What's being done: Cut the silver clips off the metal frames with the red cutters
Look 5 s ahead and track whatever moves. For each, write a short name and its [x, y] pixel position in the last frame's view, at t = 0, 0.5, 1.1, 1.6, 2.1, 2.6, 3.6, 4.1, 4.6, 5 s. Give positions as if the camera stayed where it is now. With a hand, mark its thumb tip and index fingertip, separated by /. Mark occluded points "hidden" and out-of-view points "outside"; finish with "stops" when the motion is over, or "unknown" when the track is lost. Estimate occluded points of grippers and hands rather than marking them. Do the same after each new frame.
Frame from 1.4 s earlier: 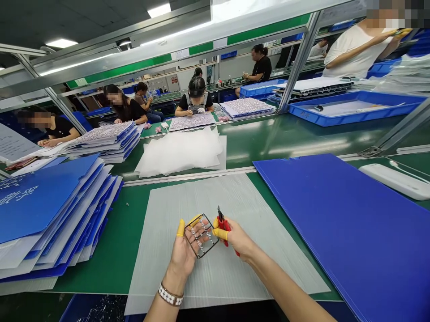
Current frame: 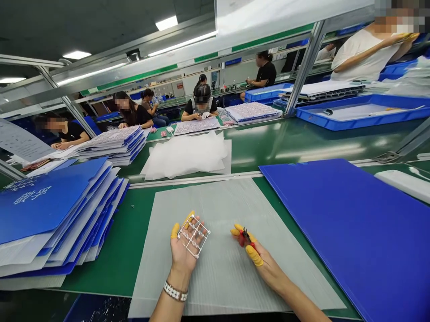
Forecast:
red-handled cutters: [247, 239] [206, 247] [203, 247] [204, 246] [212, 235] [212, 236] [212, 252] [211, 251] [216, 239] [215, 240]
square metal frame: [193, 236] [194, 241] [194, 241] [195, 241] [197, 242] [200, 244] [197, 239] stops
left hand: [179, 222]/[191, 215] [183, 226]/[196, 221] [184, 228]/[197, 222] [184, 227]/[197, 221] [185, 226]/[199, 220] [188, 227]/[203, 221] [182, 225]/[196, 218] stops
right hand: [246, 242]/[236, 227] [205, 250]/[209, 243] [203, 249]/[210, 247] [202, 250]/[209, 244] [211, 238]/[218, 233] [212, 240]/[217, 234] [214, 256]/[221, 253] [213, 256]/[220, 254] [217, 242]/[222, 237] [218, 244]/[223, 239]

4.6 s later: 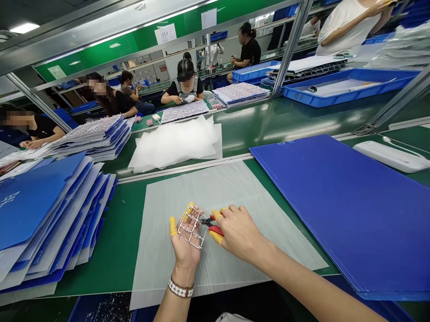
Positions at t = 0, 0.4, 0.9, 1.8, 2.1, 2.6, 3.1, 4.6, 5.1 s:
red-handled cutters: [212, 224] [211, 226] [215, 223] [200, 212] [209, 227] [205, 229] [205, 229] [210, 219] [213, 220]
square metal frame: [192, 227] [193, 227] [191, 227] [208, 236] [197, 227] stops
left hand: [174, 215]/[190, 206] [174, 216]/[191, 207] [173, 216]/[187, 206] [195, 212]/[208, 214] [186, 212]/[197, 204] [181, 214]/[197, 206] stops
right hand: [213, 227]/[218, 221] [214, 229]/[219, 223] [217, 229]/[219, 222] [207, 217]/[204, 211] [208, 231]/[212, 222] [206, 232]/[208, 225] [206, 234]/[209, 225] [210, 222]/[217, 217] [214, 222]/[220, 217]

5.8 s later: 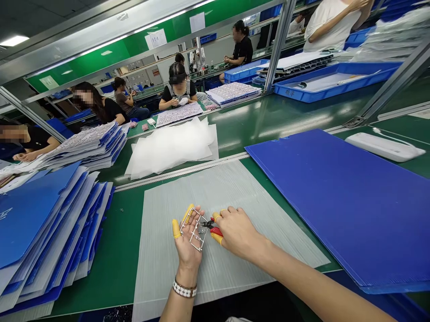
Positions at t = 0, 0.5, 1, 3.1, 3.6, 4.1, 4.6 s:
red-handled cutters: [212, 226] [211, 228] [207, 236] [232, 228] [214, 226] [220, 222] [215, 219]
small silver clip: hidden hidden hidden [190, 240] [190, 240] [191, 233] [192, 228]
right hand: [216, 231]/[219, 224] [214, 230]/[219, 224] [209, 239]/[214, 231] [228, 229]/[226, 223] [217, 229]/[215, 227] [225, 225]/[222, 225] [218, 222]/[217, 220]

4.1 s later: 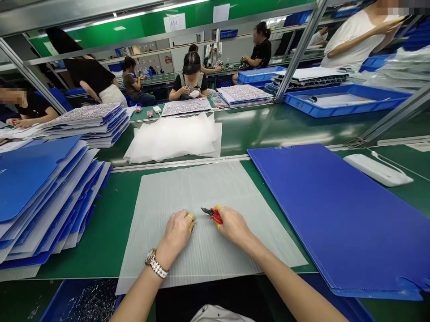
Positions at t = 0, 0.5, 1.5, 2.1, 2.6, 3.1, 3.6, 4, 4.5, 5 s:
red-handled cutters: [214, 215] [209, 211] [234, 216] [237, 224] [233, 219] [225, 209] [213, 208] [213, 208] [209, 212] [215, 221]
small silver clip: [187, 219] [188, 215] hidden [181, 221] [189, 220] [199, 220] [201, 217] [201, 216] [197, 221] [201, 221]
left hand: [191, 220]/[194, 224] [186, 217]/[189, 216] [177, 220]/[182, 224] [173, 220]/[177, 220] [177, 218]/[179, 222] [197, 216]/[195, 215] [199, 214]/[198, 213] [199, 215]/[195, 211] [198, 215]/[194, 211] [199, 223]/[197, 217]
right hand: [218, 218]/[215, 217] [212, 214]/[211, 212] [238, 218]/[230, 214] [243, 226]/[234, 222] [239, 222]/[234, 220] [214, 211]/[215, 206] [203, 210]/[204, 205] [201, 210]/[203, 204] [201, 214]/[202, 205] [220, 224]/[215, 218]

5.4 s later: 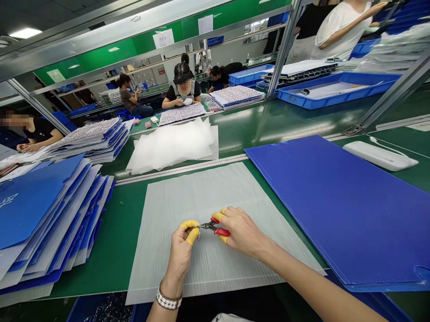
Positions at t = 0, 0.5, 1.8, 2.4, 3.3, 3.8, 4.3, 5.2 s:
red-handled cutters: [215, 227] [215, 229] [219, 225] [216, 228] [223, 221] [221, 218] [213, 226] [219, 215]
small silver clip: [200, 230] [200, 230] [203, 225] [203, 228] [202, 228] [202, 212] [198, 216] [198, 216]
left hand: [199, 228]/[197, 224] [199, 229]/[198, 225] [202, 227]/[200, 224] [203, 230]/[204, 227] [201, 228]/[200, 225] [198, 214]/[199, 208] [195, 235]/[198, 233] [178, 234]/[185, 231]
right hand: [221, 230]/[215, 223] [222, 231]/[216, 227] [225, 227]/[220, 224] [223, 230]/[220, 227] [227, 225]/[223, 221] [224, 224]/[221, 221] [222, 225]/[220, 226] [221, 221]/[218, 219]

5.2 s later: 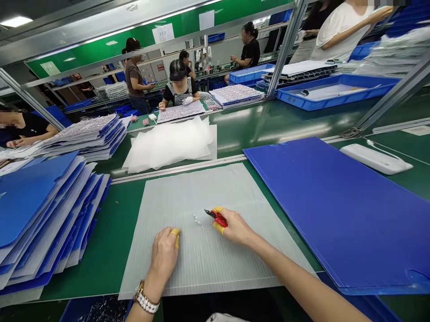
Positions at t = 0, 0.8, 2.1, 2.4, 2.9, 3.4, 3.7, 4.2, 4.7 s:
red-handled cutters: [216, 216] [211, 217] [206, 218] [207, 217] [211, 219] [216, 233] [216, 233] [217, 234] [215, 229]
small silver clip: hidden [199, 223] [195, 221] [196, 223] [200, 229] [201, 233] [201, 233] [201, 233] [201, 229]
left hand: [174, 235]/[181, 232] [197, 223]/[196, 220] [194, 220]/[193, 219] [195, 224]/[194, 222] [199, 231]/[199, 229] stops
right hand: [217, 222]/[214, 220] [201, 222]/[202, 214] [195, 221]/[197, 212] [196, 221]/[197, 214] [206, 227]/[205, 224] [224, 235]/[216, 230] [224, 235]/[218, 231] [225, 235]/[220, 234] [224, 231]/[217, 228]

